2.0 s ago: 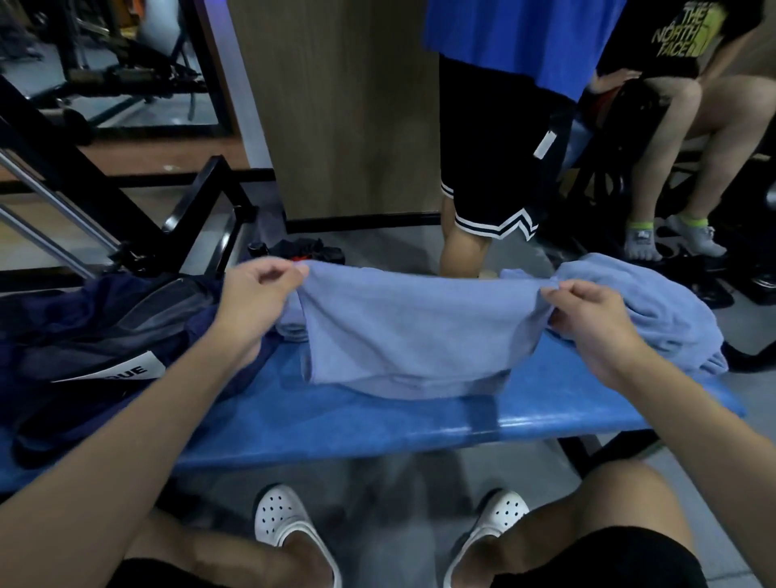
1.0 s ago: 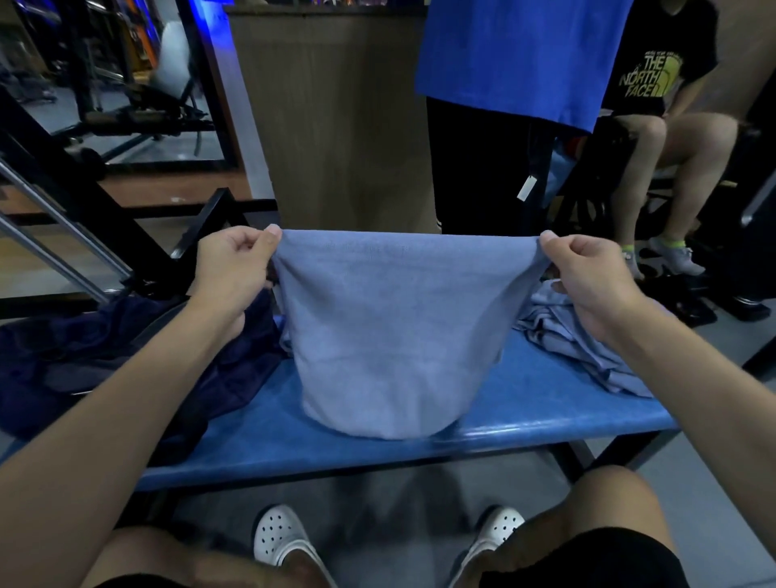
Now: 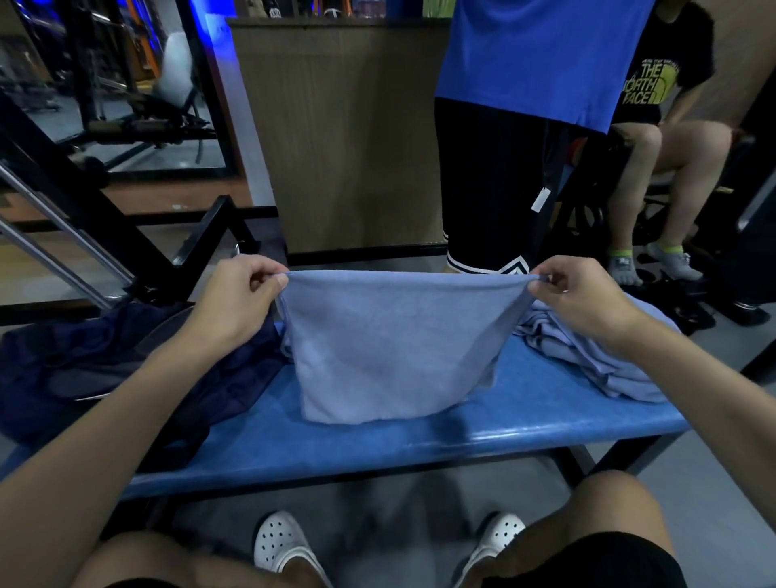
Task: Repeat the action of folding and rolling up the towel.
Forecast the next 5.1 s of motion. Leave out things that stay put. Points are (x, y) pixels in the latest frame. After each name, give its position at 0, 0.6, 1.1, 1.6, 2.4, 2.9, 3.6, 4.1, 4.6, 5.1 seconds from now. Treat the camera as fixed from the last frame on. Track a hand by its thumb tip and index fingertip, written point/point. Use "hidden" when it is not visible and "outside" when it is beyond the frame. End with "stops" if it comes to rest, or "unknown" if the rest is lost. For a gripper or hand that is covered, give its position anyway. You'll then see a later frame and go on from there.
light blue towel: (400, 342) (411, 362) (402, 368) (396, 416) (400, 419) (400, 412) (394, 417) (396, 417) (398, 410) (421, 381)
left hand: (280, 273)/(287, 273) (289, 272)/(292, 280) (287, 358)/(294, 370) (330, 413)/(326, 422) (338, 368)/(332, 370) (325, 362)/(323, 370) (320, 380)/(317, 384) (324, 380)/(324, 379) (319, 372)/(318, 377) (323, 325)/(332, 325)
right hand: (533, 281)/(531, 289) (546, 269)/(537, 278) (518, 353)/(512, 360) (480, 420)/(465, 415) (463, 365)/(463, 354) (465, 361)/(468, 351) (452, 373)/(458, 374) (442, 365)/(449, 369) (460, 349)/(463, 351) (517, 314)/(517, 321)

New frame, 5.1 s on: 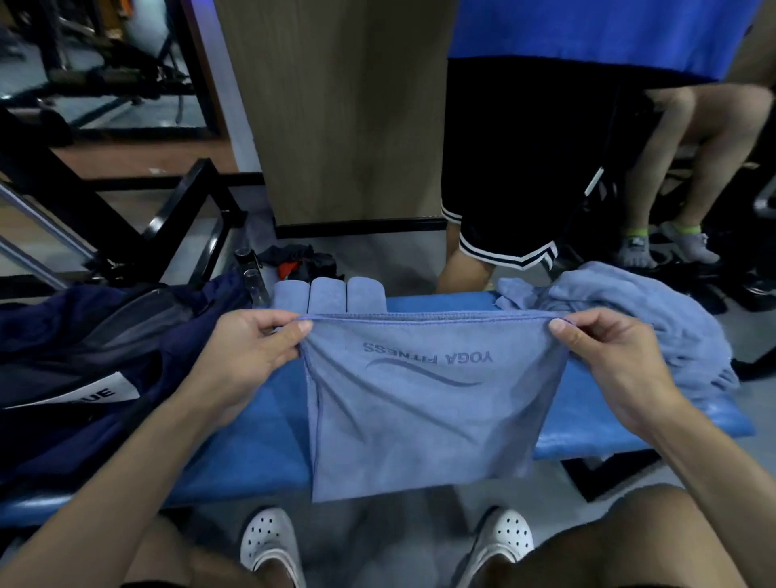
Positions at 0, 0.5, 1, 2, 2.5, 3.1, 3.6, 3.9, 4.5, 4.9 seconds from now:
light blue towel: (430, 400) (478, 389) (481, 366) (444, 357) (447, 353) (453, 413) (443, 320) (431, 408) (428, 424) (420, 413)
left hand: (306, 324)/(318, 325) (318, 307)/(332, 314) (306, 277)/(309, 270) (288, 254)/(289, 244) (283, 268)/(288, 269) (294, 314)/(302, 325) (288, 259)/(297, 263) (312, 436)/(308, 420) (318, 393)/(323, 403) (329, 367)/(332, 378)
right hand: (561, 321)/(553, 325) (649, 293)/(664, 305) (644, 255)/(648, 265) (619, 276)/(649, 274) (612, 269)/(618, 275) (625, 317)/(635, 338) (615, 261)/(612, 274) (578, 410)/(581, 422) (530, 391)/(532, 405) (503, 368)/(506, 378)

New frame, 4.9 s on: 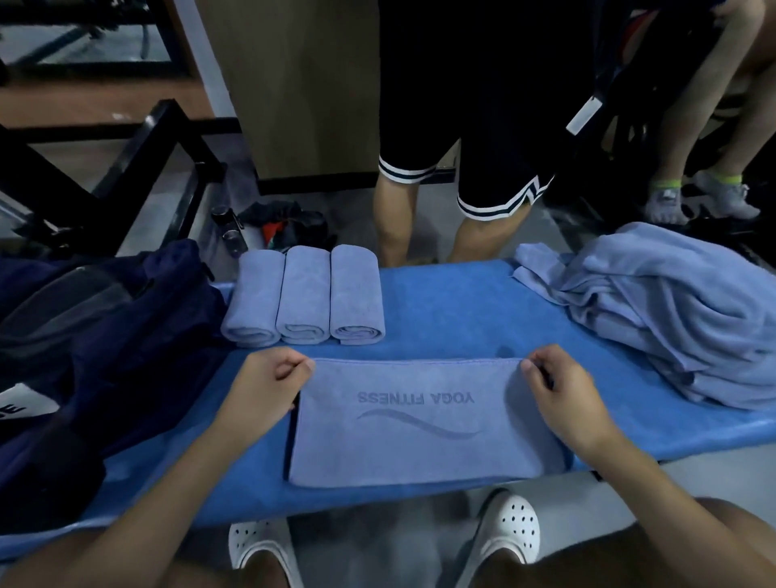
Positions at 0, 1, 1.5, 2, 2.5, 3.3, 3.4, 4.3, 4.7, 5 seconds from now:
light blue towel: (422, 419) (419, 417) (417, 417) (415, 415) (417, 429) (437, 433) (438, 436) (445, 426) (447, 426) (447, 420)
left hand: (308, 362)/(311, 376) (346, 373)/(347, 367) (364, 433)/(356, 378) (377, 422)/(381, 374) (365, 433)/(352, 394) (417, 429)/(425, 395) (427, 438)/(434, 390) (409, 372)/(399, 366) (412, 361)/(407, 367) (400, 350)/(400, 341)
right hand: (526, 362)/(530, 375) (499, 379)/(505, 350) (491, 411)/(492, 372) (461, 408)/(460, 377) (488, 406)/(495, 393) (482, 402)/(468, 366) (484, 396)/(464, 359) (474, 370)/(481, 352) (483, 373)/(495, 366) (485, 357)/(494, 350)

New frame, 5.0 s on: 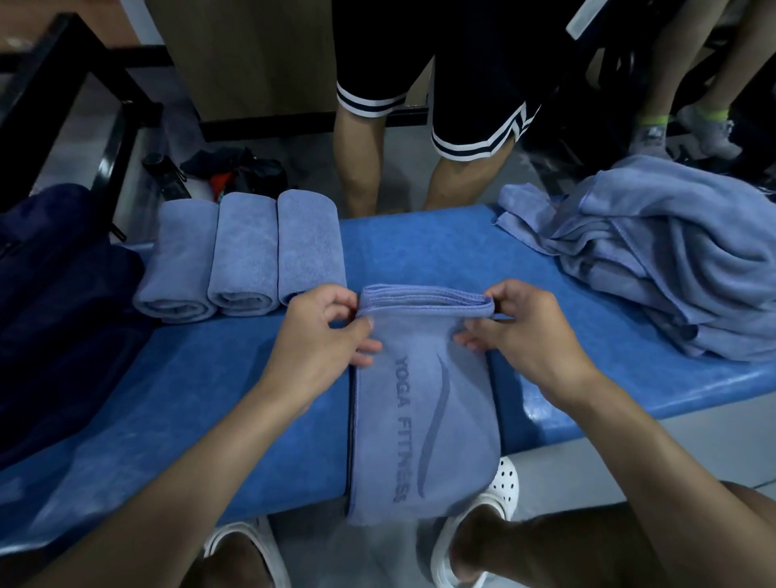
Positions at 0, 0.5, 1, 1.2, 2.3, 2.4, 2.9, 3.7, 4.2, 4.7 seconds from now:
light blue towel: (424, 398) (428, 415) (428, 415) (428, 416) (429, 404) (432, 397) (432, 413) (428, 372) (435, 394) (431, 392)
left hand: (366, 318)/(365, 308) (362, 350)/(375, 343) (357, 361)/(362, 362) (360, 363)/(365, 360) (376, 347)/(382, 303) (370, 342)/(382, 300) (399, 375)/(393, 367) (394, 374)/(384, 337) (411, 402)/(414, 355) (403, 399)/(404, 337)
right hand: (467, 321)/(478, 313) (469, 356)/(467, 347) (486, 357)/(467, 353) (467, 362)/(463, 358) (460, 341)/(465, 320) (467, 335)/(468, 313) (468, 362)/(485, 366) (465, 360)/(468, 325) (467, 385)/(465, 349) (461, 396)/(460, 349)

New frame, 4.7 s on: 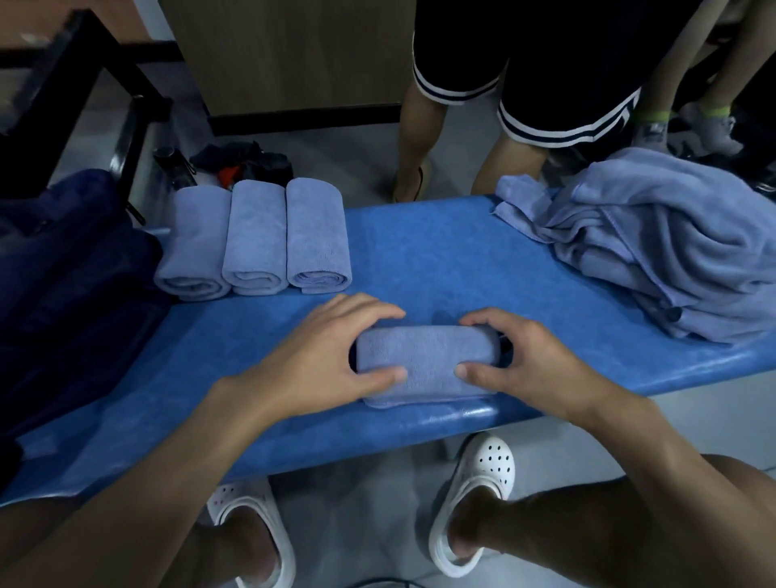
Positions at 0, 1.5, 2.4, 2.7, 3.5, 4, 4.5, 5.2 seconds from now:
light blue towel: (428, 364) (363, 220) (383, 212) stops
light blue towel: hidden hidden (645, 221) (707, 243) (656, 250) (419, 363) (408, 378) (394, 359)
left hand: (402, 368)/(403, 313) (327, 252)/(322, 220) (563, 199)/(552, 192) (685, 227)/(672, 205) (650, 152)/(656, 155) (405, 290)/(419, 278) (380, 353)/(366, 337) (279, 326)/(244, 364)
right hand: (456, 368)/(456, 326) (358, 242)/(382, 203) (673, 226)/(675, 223) (761, 249)/(752, 256) (702, 184)/(687, 179) (489, 274)/(480, 273) (484, 362)/(509, 363) (527, 308)/(528, 306)

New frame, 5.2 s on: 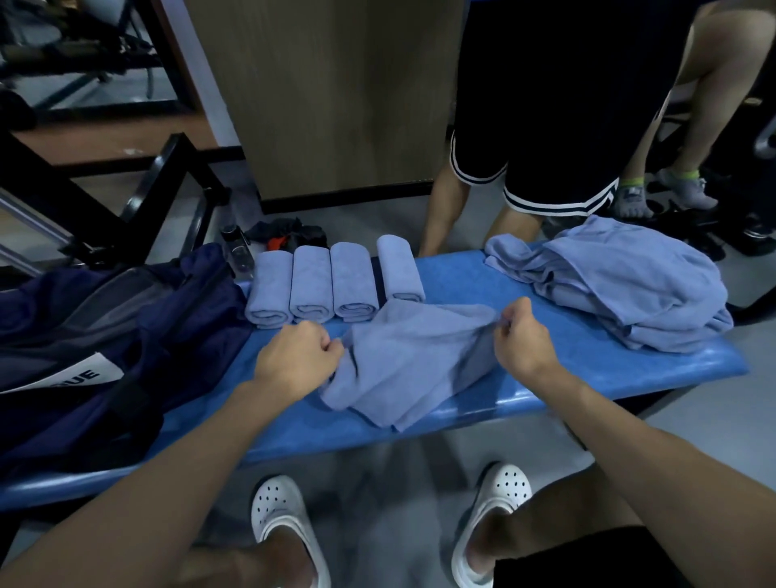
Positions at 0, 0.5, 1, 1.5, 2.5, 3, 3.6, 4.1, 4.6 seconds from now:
light blue towel: (410, 360) (417, 363) (439, 401) (422, 344) (434, 356) (418, 318) (409, 317) (396, 332) (361, 314)
left hand: (331, 338)/(311, 358) (366, 347)/(356, 348) (400, 374)/(385, 371) (364, 261)/(357, 273) (361, 337)/(340, 355) (321, 243)/(323, 269) (284, 261)/(293, 275) (276, 276)/(281, 284) (229, 205)/(243, 219)
right hand: (504, 323)/(505, 322) (512, 347)/(507, 341) (530, 342)/(533, 358) (527, 293)/(514, 273) (506, 331)/(517, 319) (538, 270)/(532, 257) (545, 255)/(542, 243) (532, 285)/(529, 277) (517, 274)/(518, 247)

